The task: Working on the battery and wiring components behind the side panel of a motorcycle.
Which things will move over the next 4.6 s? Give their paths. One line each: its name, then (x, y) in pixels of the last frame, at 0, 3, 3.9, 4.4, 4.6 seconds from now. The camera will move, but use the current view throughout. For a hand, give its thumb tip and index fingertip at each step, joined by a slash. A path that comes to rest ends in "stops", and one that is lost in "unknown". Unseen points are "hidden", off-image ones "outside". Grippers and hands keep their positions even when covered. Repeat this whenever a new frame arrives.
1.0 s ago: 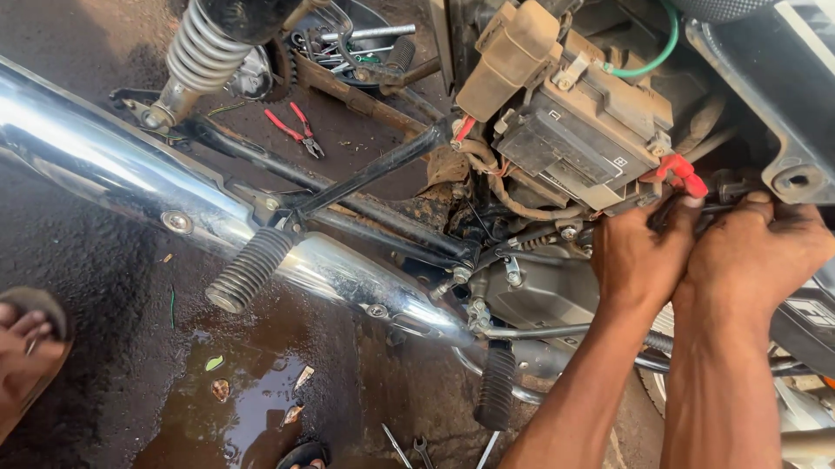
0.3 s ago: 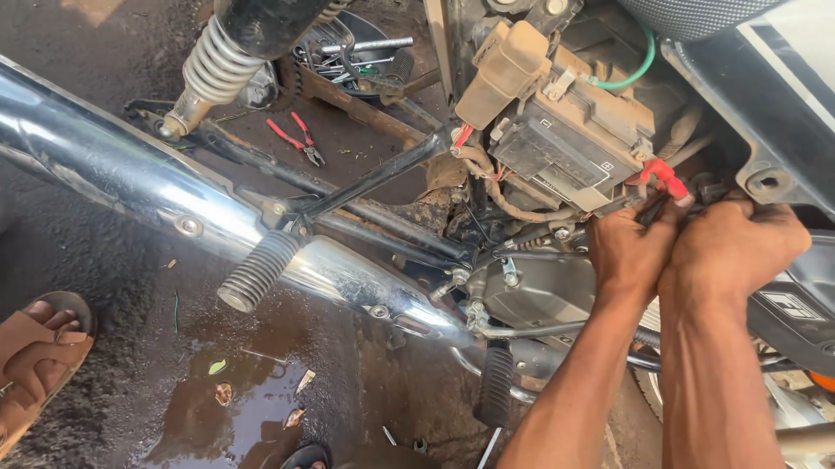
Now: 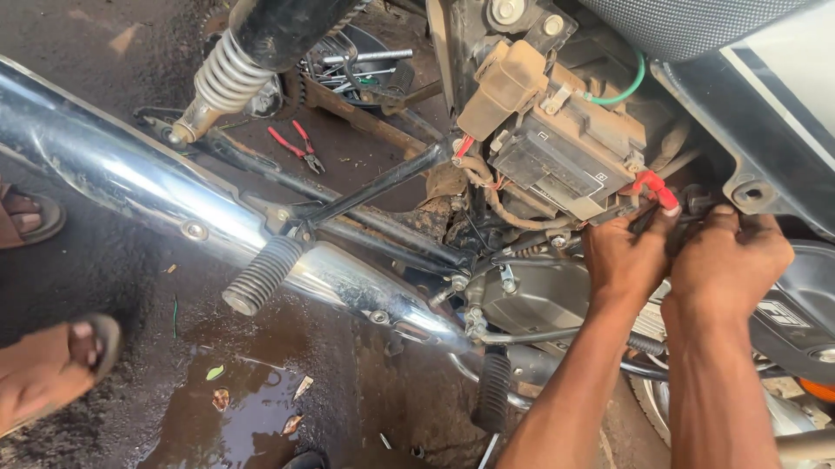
left hand: (679, 207)/(660, 203) (640, 212)/(654, 186) (750, 253)/(780, 230) (761, 255)/(783, 231) (766, 251)/(778, 233)
right hand: (722, 206)/(714, 201) (811, 271)/(807, 241) (775, 255)/(783, 262) (778, 254)/(785, 250) (781, 258)/(786, 251)

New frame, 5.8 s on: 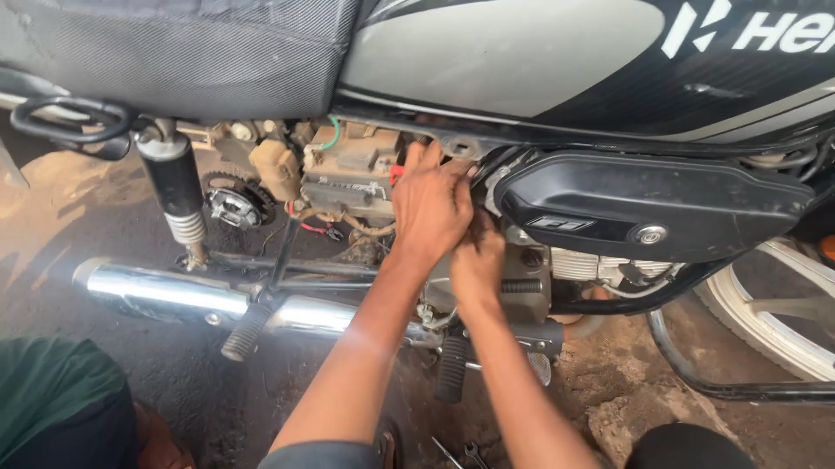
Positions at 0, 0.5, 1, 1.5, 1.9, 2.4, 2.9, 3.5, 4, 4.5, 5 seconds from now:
thick black sleeved cable: (493, 163) (493, 163) (493, 163) (493, 163) (493, 163) (493, 163) (493, 163) (469, 188) (470, 181) (474, 177) (475, 169)
black wire bundle with blue connector: hidden hidden hidden hidden hidden hidden (433, 193) (438, 216) (447, 209) (447, 199) (443, 196)
left hand: (465, 179)/(471, 168) (470, 179)/(470, 173) (476, 178)/(473, 157) (472, 171)/(472, 159) (477, 167)/(468, 162) (471, 171)/(469, 145) (403, 227)/(404, 214) (428, 205)/(426, 203) (431, 187)/(434, 187) (423, 189)/(432, 187) (421, 196)/(434, 201)
right hand: (457, 223)/(454, 205) (448, 197)/(453, 187) (431, 204)/(460, 177) (430, 211)/(446, 192) (444, 207)/(443, 194) (441, 217)/(444, 202) (441, 235)/(452, 209) (447, 187)/(461, 167) (436, 176)/(444, 168) (455, 166)/(455, 162) (460, 169)/(455, 151)

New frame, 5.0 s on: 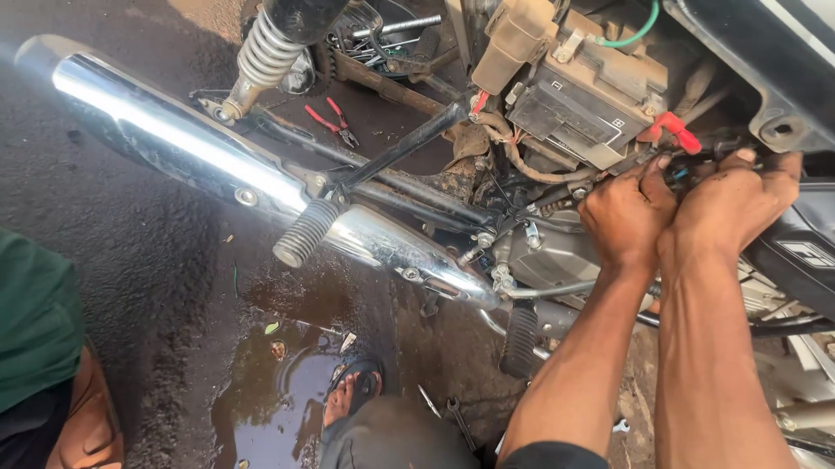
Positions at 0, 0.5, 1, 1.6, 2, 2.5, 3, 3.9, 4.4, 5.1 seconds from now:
thick black sleeved cable: (711, 156) (694, 160) (703, 160) (723, 157) (723, 157) (723, 157) (723, 157) (723, 157) (763, 204) (781, 200)
black wire bundle with blue connector: (682, 173) (675, 175) (676, 175) (676, 165) (690, 157) (670, 150) (703, 153) (708, 195) (742, 174) (750, 166)
left hand: (660, 161)/(651, 171) (650, 162)/(647, 172) (653, 165)/(646, 170) (661, 175)/(662, 160) (686, 169)/(680, 151) (699, 197)/(692, 160) (707, 203)/(691, 151) (730, 211)/(716, 190) (797, 244)/(761, 229) (820, 209)/(763, 229)
right hand: (736, 154)/(753, 130) (740, 151)/(739, 139) (741, 156)/(747, 136) (765, 179)/(795, 151) (797, 187)/(793, 177) (729, 185)/(753, 145) (725, 197)/(757, 187) (773, 242)/(757, 227) (731, 228)/(739, 200) (768, 200)/(771, 168)

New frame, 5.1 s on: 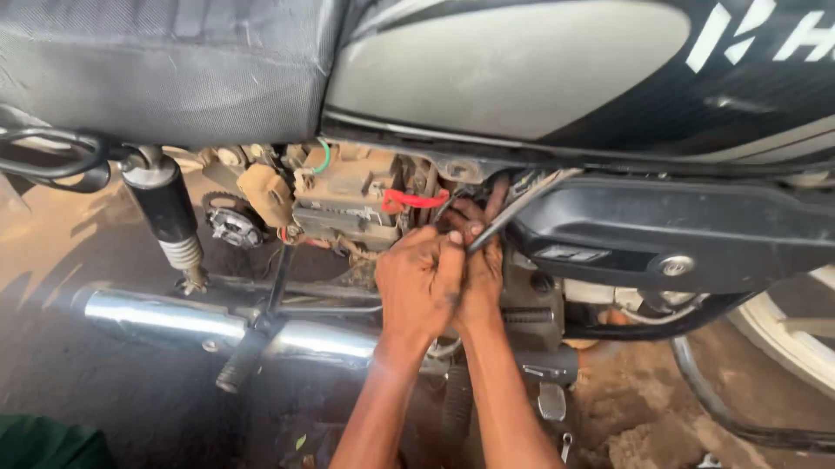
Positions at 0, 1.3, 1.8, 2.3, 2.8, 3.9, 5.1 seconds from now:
thick black sleeved cable: (502, 219) (505, 226) (498, 224) (491, 225) (497, 213) (495, 197) (499, 213)
left hand: (454, 240)/(446, 265) (464, 217)/(447, 212) (485, 216)/(449, 219) (499, 227)/(470, 216) (478, 229)/(489, 205) (501, 280)/(498, 194) (500, 232)/(504, 205)
right hand: (473, 230)/(501, 190) (462, 218)/(494, 197) (453, 244)/(455, 233) (455, 247)/(451, 240) (458, 242)/(459, 237) (456, 243)/(454, 219) (467, 233)/(458, 231)

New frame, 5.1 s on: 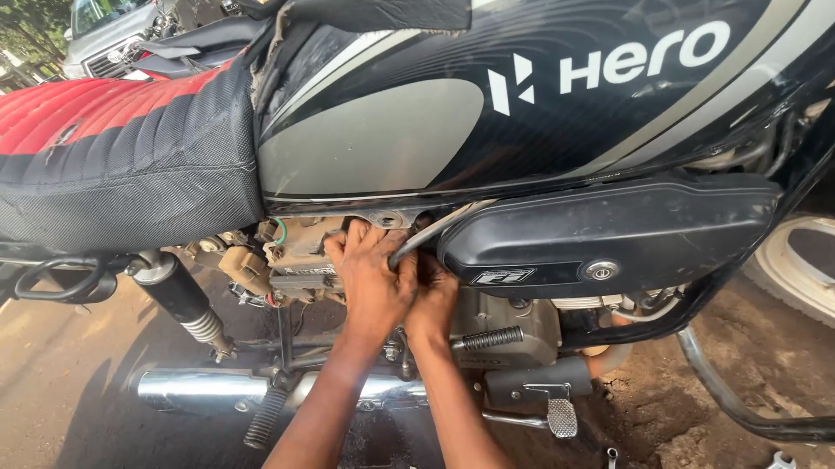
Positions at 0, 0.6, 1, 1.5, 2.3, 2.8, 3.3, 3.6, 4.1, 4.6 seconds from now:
thick black sleeved cable: (420, 237) (412, 236) (408, 236) (411, 231) (405, 247) (410, 248) (408, 251) (412, 249) (408, 252) (403, 255)
left hand: (407, 256)/(406, 233) (405, 253)/(405, 237) (406, 248)/(404, 238) (409, 247)/(405, 241) (403, 263)/(399, 246) (407, 264)/(401, 242) (405, 265)/(401, 244) (409, 266)/(401, 245) stops
right hand: (404, 259)/(399, 258) (393, 272)/(416, 258) (399, 274)/(413, 269) (402, 265)/(404, 254) (403, 262)/(399, 250) (407, 266)/(403, 252) (401, 270)/(413, 249) (404, 267)/(397, 266) (394, 275)/(391, 265) (405, 272)/(398, 271)

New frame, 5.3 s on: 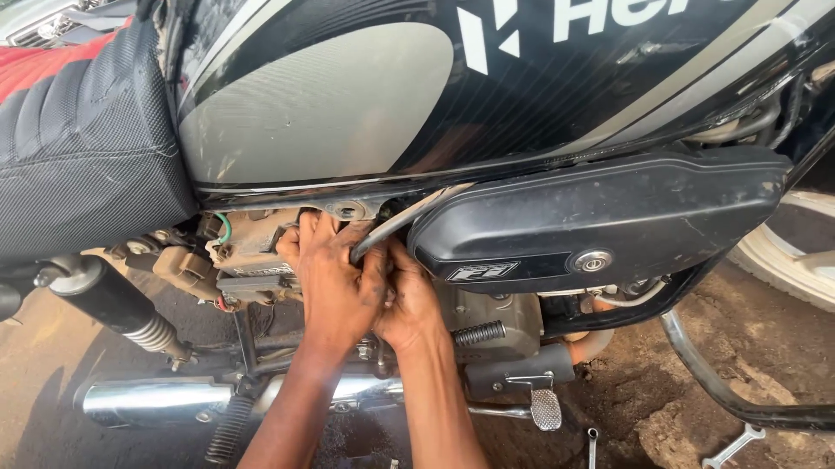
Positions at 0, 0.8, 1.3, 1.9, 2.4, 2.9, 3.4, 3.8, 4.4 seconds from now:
thick black sleeved cable: (385, 229) (388, 229) (384, 225) (396, 219) (406, 212) (407, 216) (406, 215) (405, 209) (401, 220)
left hand: (377, 248)/(376, 227) (374, 253)/(375, 231) (367, 253)/(363, 215) (340, 274)/(366, 217) (356, 274)/(377, 206) (353, 276)/(370, 212) (354, 287)/(377, 200) (356, 292)/(369, 203) (360, 289)/(359, 225)
right hand: (389, 234)/(379, 246) (389, 234)/(371, 233) (386, 226)/(380, 239) (390, 224)/(384, 242) (391, 223)/(387, 243) (386, 227)/(391, 260) (385, 225)/(389, 253) (380, 222)/(389, 255) (380, 231)/(383, 245)

